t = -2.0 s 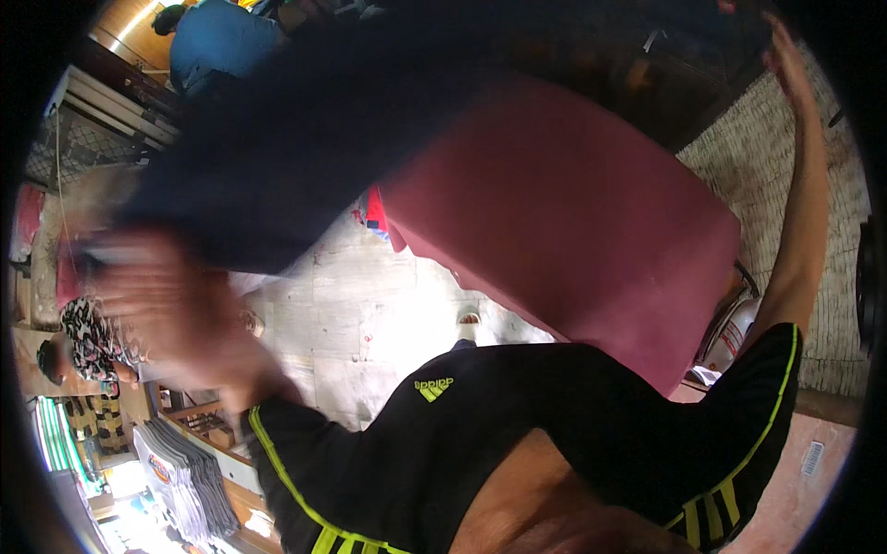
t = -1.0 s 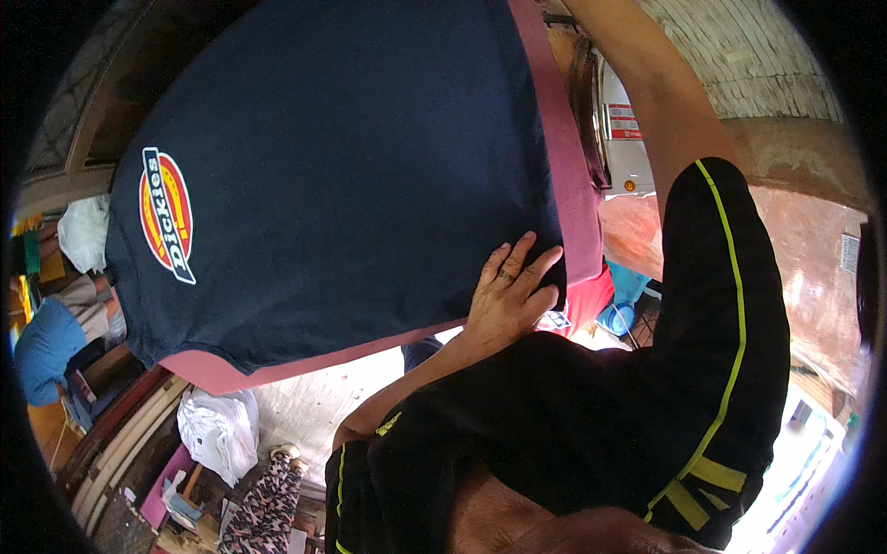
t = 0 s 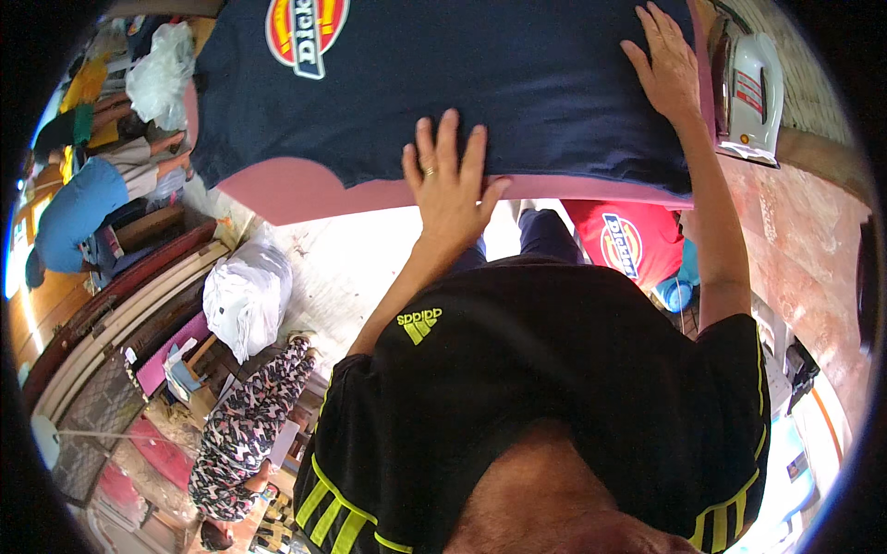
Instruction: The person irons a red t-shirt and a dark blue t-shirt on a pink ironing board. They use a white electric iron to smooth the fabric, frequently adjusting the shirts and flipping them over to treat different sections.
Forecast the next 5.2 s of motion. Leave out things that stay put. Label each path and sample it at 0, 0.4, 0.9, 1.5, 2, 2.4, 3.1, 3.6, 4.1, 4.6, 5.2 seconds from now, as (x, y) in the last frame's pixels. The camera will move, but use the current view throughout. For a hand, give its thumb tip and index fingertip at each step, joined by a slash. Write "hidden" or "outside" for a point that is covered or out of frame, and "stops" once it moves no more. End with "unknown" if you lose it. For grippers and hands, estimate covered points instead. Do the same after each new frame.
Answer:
dark blue sleeveless Dickies shirt: (450, 76) (444, 46) (459, 30) (440, 42) (442, 52) (472, 29) (502, 61) (482, 34) (443, 34) stops
white electric iron: (750, 97) (750, 97) (750, 97) (750, 97) (750, 97) (750, 97) (750, 97) (741, 93) (738, 118) outside outside
left hand: (504, 180)/(477, 131) (399, 188)/(391, 177) (211, 142)/(201, 158) (347, 109)/(311, 70) (445, 173)/(443, 148) (454, 160)/(445, 157) outside (661, 181)/(683, 123) (597, 126)/(589, 68) (551, 146)/(518, 81) (401, 149)/(344, 131)
right hand: (628, 42)/(644, 9) (634, 35)/(644, 5) (387, 188)/(369, 161) (435, 129)/(431, 97) (664, 189)/(669, 169) (658, 186)/(670, 184) (637, 145)/(684, 120) (759, 80)/(772, 81) (760, 92)/(763, 90) outside outside

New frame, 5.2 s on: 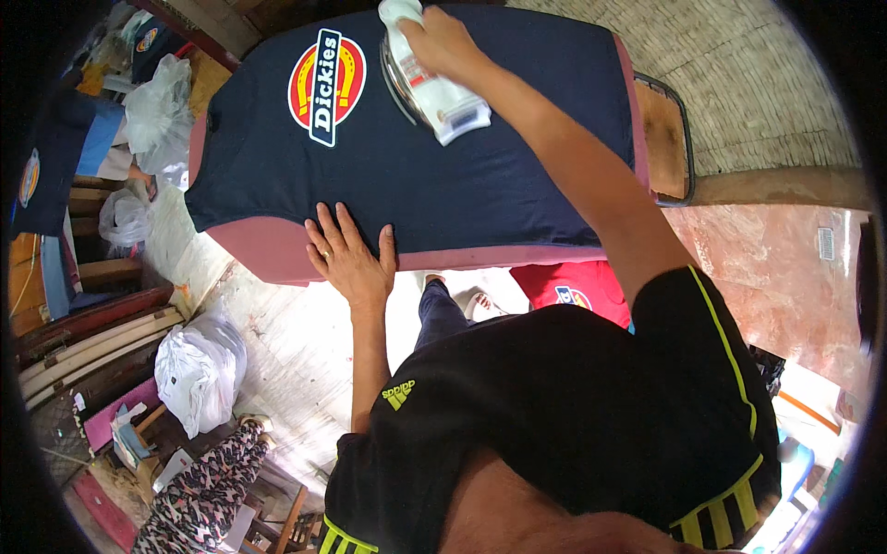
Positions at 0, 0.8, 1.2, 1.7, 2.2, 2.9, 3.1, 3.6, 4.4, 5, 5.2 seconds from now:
white electric iron: (430, 76) (587, 83) (603, 147) (611, 101) (586, 176) (468, 76) (479, 38) (385, 225) (484, 132) (553, 246) (527, 195)
left hand: (392, 223)/(343, 201) (392, 211)/(347, 187) (379, 221)/(335, 198) (372, 223)/(331, 199) (376, 217)/(335, 196) (380, 220)/(341, 197) (383, 219)/(345, 194) (295, 218)/(278, 196) (403, 213)/(381, 176) stops
right hand: (405, 20)/(428, 29) (617, 50)/(630, 48) (607, 114)/(617, 107) (618, 52)/(626, 59) (583, 150)/(588, 136) (456, 40)/(468, 32) outside (380, 213)/(393, 191) (477, 76)/(500, 82) (571, 250)/(576, 217) (533, 186)/(547, 177)

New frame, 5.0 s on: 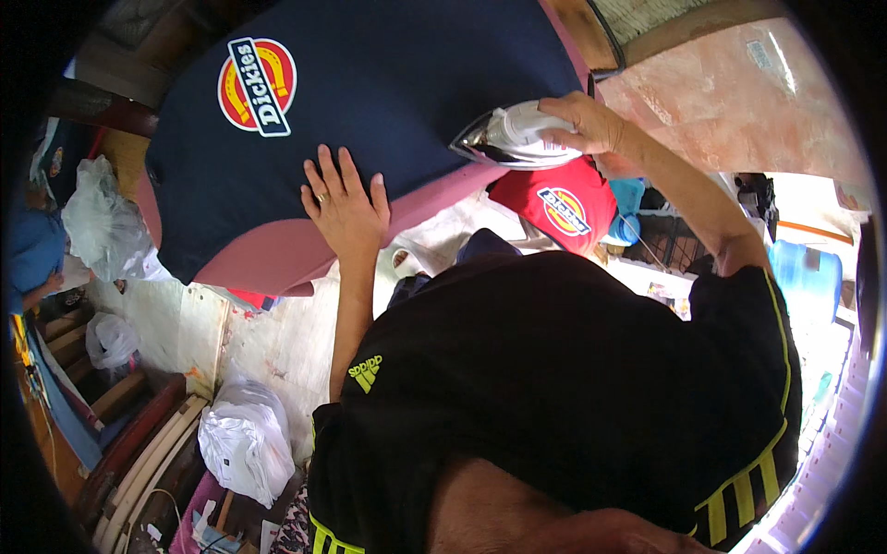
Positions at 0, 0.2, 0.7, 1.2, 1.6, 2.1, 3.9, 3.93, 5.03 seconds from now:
dark blue sleeveless Dickies shirt: (360, 83) (360, 83) (360, 83) (360, 83) (360, 83) (360, 83) (360, 83) (360, 83) (261, 142)
white electric iron: (524, 136) (481, 99) outside outside (531, 87) outside (373, 176) (381, 177) (208, 250)
left hand: (376, 176)/(342, 150) (374, 178)/(340, 151) (372, 170)/(336, 149) (538, 152)/(523, 106) (476, 145)/(467, 128) (421, 149)/(370, 130) (226, 267)/(213, 266) (210, 269)/(197, 269) (184, 266)/(190, 257)
right hand: (540, 133)/(529, 106) (482, 90)/(489, 80) outside outside (530, 83)/(529, 72) outside (361, 170)/(379, 155) (366, 172)/(383, 157) (198, 249)/(214, 224)

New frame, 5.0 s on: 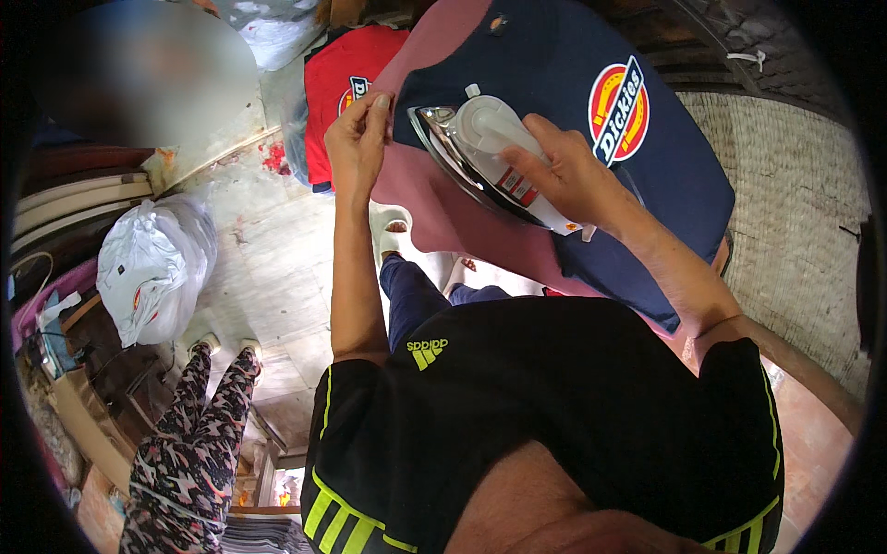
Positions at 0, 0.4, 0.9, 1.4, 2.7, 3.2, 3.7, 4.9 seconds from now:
dark blue sleeveless Dickies shirt: (617, 173) (608, 152) (645, 190) (630, 180) (592, 163) stops
white electric iron: (492, 159) (463, 128) (566, 209) (601, 258) (628, 268) (657, 208) (679, 193) (694, 259)
left hand: (383, 99)/(387, 97) (322, 116)/(334, 111) (423, 95)/(387, 89) (406, 77)/(373, 81) (577, 239)/(574, 193) (563, 238)/(561, 189) (622, 245)/(638, 204) (621, 283)/(638, 251)
right hand: (504, 154)/(519, 149) (467, 120)/(485, 112) (570, 200)/(571, 188) (612, 255)/(611, 243) (638, 262)/(638, 255) (679, 181)/(674, 180) (699, 170)/(695, 166) (729, 223)/(722, 224)

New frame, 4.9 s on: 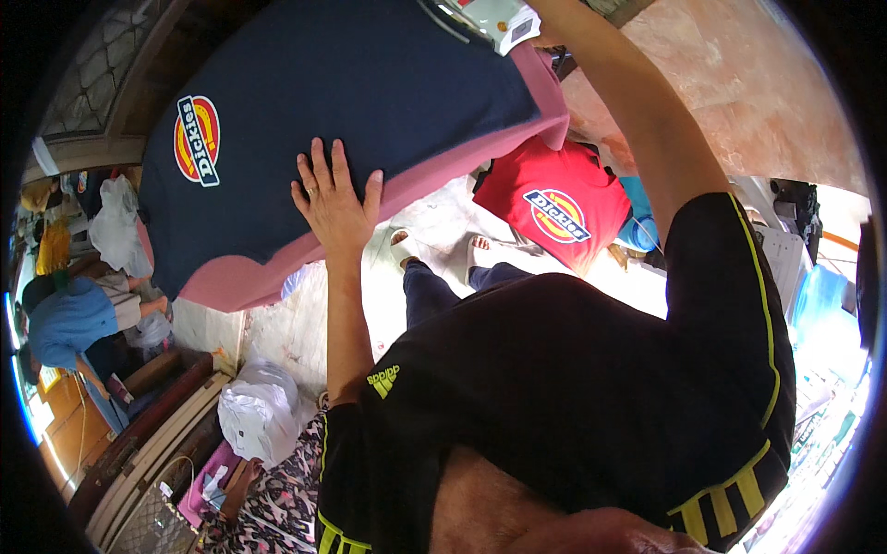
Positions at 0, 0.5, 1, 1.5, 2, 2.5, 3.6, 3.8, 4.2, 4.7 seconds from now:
white electric iron: (485, 17) (476, 79) (418, 124) (293, 221) (261, 75) outside (456, 5) (451, 22) (503, 99) (435, 121)
left hand: (373, 177)/(333, 146) (338, 205)/(299, 190) (300, 258)/(269, 247) (251, 285)/(224, 277) (310, 182)/(270, 162) (338, 185)/(298, 154) (323, 186)/(285, 159) (320, 184)/(282, 159) unknown
right hand: outside (455, 62)/(465, 47) (407, 124)/(409, 105) (269, 230)/(280, 203) (217, 62)/(241, 42) outside outside outside (495, 90)/(493, 66) (442, 124)/(434, 101)

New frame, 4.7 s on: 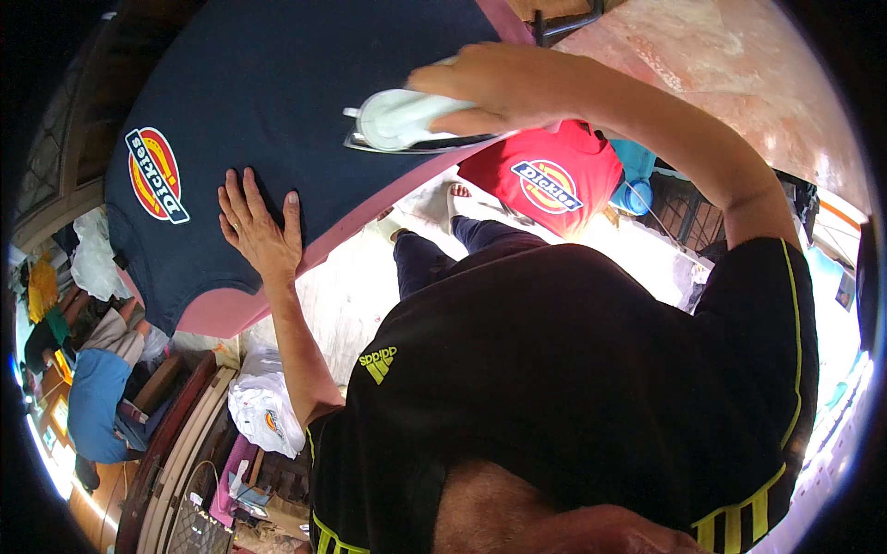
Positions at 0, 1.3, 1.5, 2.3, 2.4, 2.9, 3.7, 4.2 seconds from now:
dark blue sleeveless Dickies shirt: (270, 118) (270, 118) (270, 118) (270, 118) (270, 118) (270, 118) (264, 101) (282, 139)
white electric iron: (423, 119) outside outside stops
left hand: (294, 191)/(247, 168) (462, 17)/(477, 9) (459, 10)/(470, 3) (323, 146)/(291, 125) (312, 173)/(275, 157) (250, 260)/(223, 253) (180, 300)/(172, 284) (215, 352)/(208, 341)
right hand: (433, 129)/(421, 97) outside outside (487, 66)/(449, 44) (492, 62)/(453, 35) (530, 95)/(509, 38) (563, 72)/(538, 57) (613, 168)/(598, 155)

